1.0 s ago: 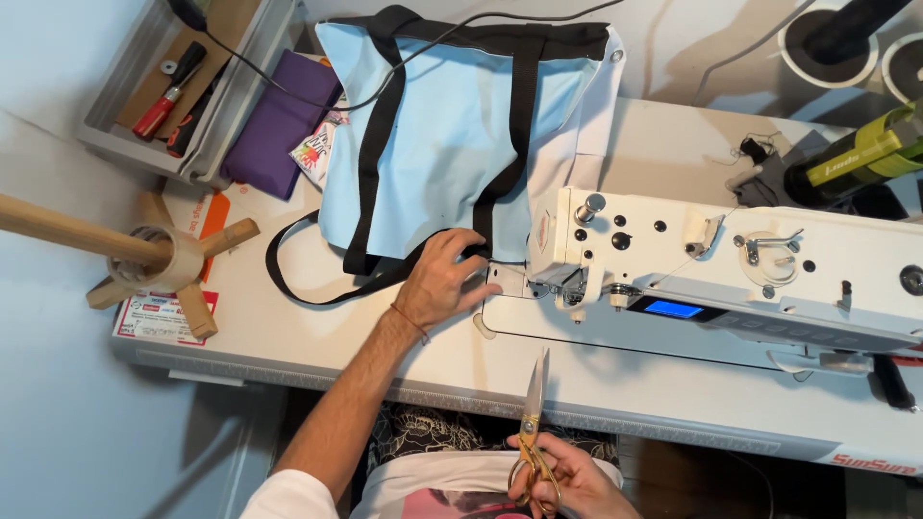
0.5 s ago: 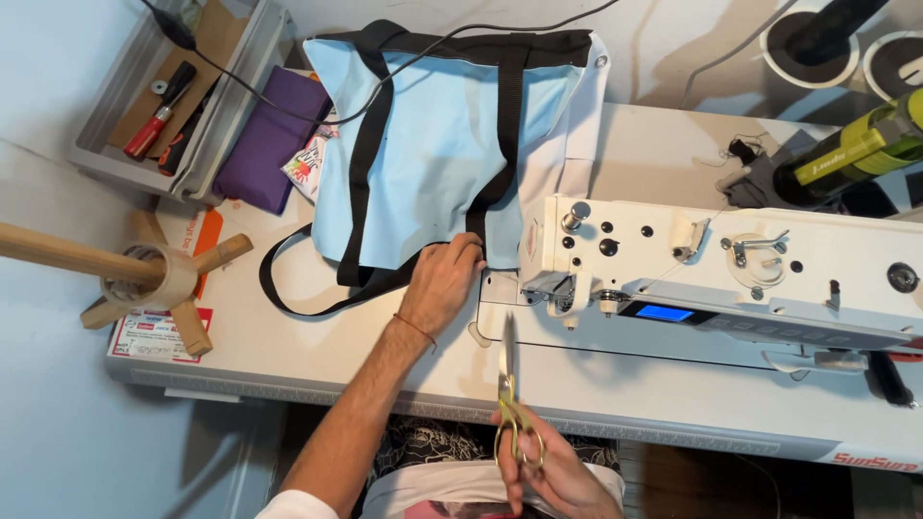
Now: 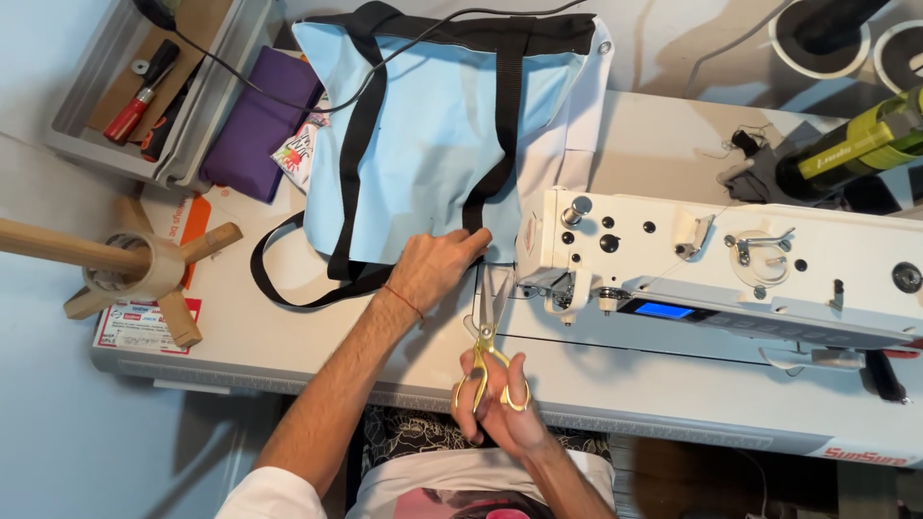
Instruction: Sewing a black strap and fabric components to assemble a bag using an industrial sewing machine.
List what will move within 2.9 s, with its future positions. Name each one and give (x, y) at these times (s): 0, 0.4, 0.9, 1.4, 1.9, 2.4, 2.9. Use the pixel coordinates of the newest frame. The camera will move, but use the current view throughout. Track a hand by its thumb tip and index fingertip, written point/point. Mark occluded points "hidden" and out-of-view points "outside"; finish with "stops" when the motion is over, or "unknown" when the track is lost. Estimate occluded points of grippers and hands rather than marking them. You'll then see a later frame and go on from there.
gold-handled scissors: (486, 343) (480, 338) (479, 310) (497, 365) (482, 324) (476, 312) (561, 414)
left hand: (479, 251)/(475, 243) (471, 254)/(474, 245) (458, 274)/(470, 261) (479, 294)/(477, 260) (469, 291)/(462, 276) (461, 288)/(463, 280) (464, 255)/(476, 234)
right hand: (528, 351)/(466, 369) (522, 347)/(465, 368) (505, 316)/(459, 333) (536, 371)/(479, 402) (524, 320)/(466, 344) (504, 310)/(457, 333) (557, 464)/(561, 460)

